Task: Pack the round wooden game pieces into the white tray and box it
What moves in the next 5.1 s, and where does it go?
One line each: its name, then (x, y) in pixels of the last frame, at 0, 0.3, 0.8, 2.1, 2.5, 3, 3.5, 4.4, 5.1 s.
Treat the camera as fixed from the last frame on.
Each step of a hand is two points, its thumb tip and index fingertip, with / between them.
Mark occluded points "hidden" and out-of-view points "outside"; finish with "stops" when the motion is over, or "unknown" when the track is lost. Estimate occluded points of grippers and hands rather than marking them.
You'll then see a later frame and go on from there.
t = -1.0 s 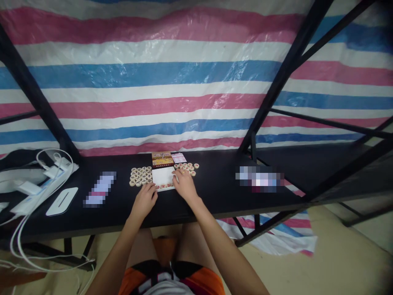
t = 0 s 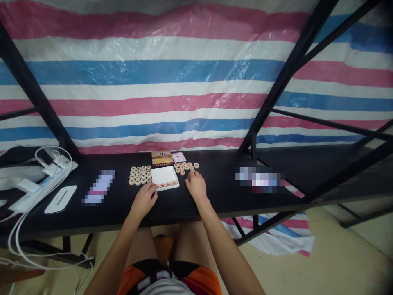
round wooden game piece: hidden (185, 179) (174, 179) stops
round wooden game piece: (193, 173) (193, 173) (193, 173) (191, 172) (189, 172) (168, 180) stops
right hand: (190, 179)/(189, 178) (183, 178)/(180, 177) (176, 180)/(173, 181) (192, 177)/(192, 169) (190, 174)/(189, 169) (169, 183)/(165, 180) (170, 182)/(168, 177) (172, 183)/(168, 176) (170, 183)/(168, 182)

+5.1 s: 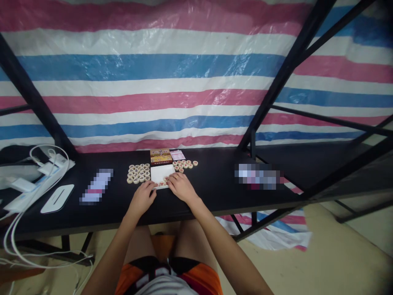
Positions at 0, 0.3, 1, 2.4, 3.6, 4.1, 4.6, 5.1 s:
round wooden game piece: (181, 170) (181, 170) (181, 170) (162, 178) stops
right hand: (168, 182)/(167, 180) (168, 182)/(167, 180) (169, 182)/(167, 180) (163, 179)/(163, 179) (179, 175)/(174, 167) (179, 175)/(176, 167) (181, 175)/(179, 173) (181, 173)/(178, 171)

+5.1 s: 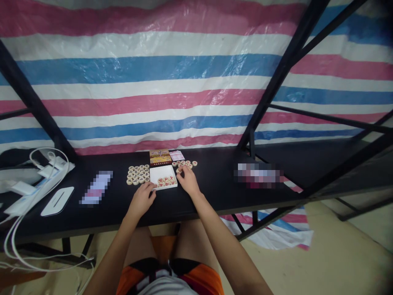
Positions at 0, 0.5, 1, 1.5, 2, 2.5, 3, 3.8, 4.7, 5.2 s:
round wooden game piece: (179, 170) (170, 174) (155, 179) stops
round wooden game piece: hidden hidden (181, 167) (181, 167) (181, 166) (181, 167) (181, 171) (168, 176) (170, 174) (171, 174)
right hand: (180, 173)/(178, 172) (171, 176)/(170, 176) (155, 181)/(154, 180) (158, 180)/(153, 182) (185, 173)/(178, 166) (182, 174)/(179, 167) (182, 174)/(181, 173) (169, 178)/(167, 178) (171, 174)/(167, 173) (172, 176)/(169, 176)

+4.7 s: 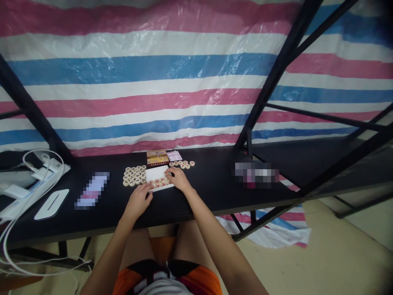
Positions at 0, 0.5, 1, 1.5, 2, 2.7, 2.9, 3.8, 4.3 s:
right hand: (167, 175)/(164, 174) (168, 177)/(166, 177) (167, 176)/(165, 178) (168, 175)/(166, 179) (168, 176)/(167, 179) (171, 178)/(168, 180) (171, 179)/(168, 181) (170, 179)/(167, 178) (185, 170)/(183, 166)

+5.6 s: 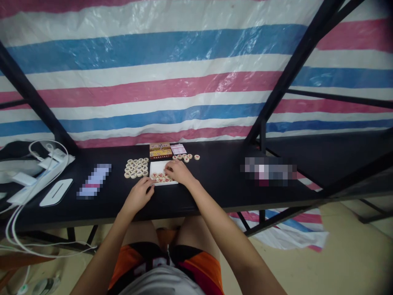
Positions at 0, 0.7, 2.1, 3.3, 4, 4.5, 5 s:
round wooden game piece: (187, 160) (187, 160) (187, 160) hidden (185, 162) (168, 165) (159, 173)
right hand: (166, 170)/(166, 172) (167, 170)/(165, 170) (167, 171)/(164, 172) (172, 164)/(169, 164) (185, 165)/(184, 161) (170, 166)/(167, 164) (160, 174)/(158, 172)

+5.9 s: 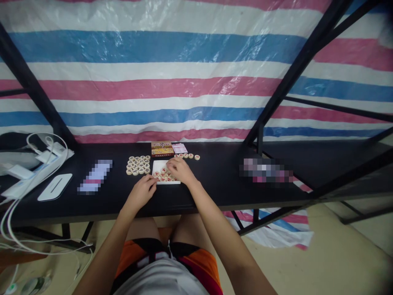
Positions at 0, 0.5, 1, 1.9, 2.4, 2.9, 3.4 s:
round wooden game piece: (197, 157) (196, 159) (176, 164) stops
right hand: (170, 165)/(167, 166) (195, 162)/(195, 159) (176, 164)/(174, 163) (174, 163)/(172, 163) (174, 165)/(172, 166) (173, 167)/(172, 165) (187, 163)/(186, 158)

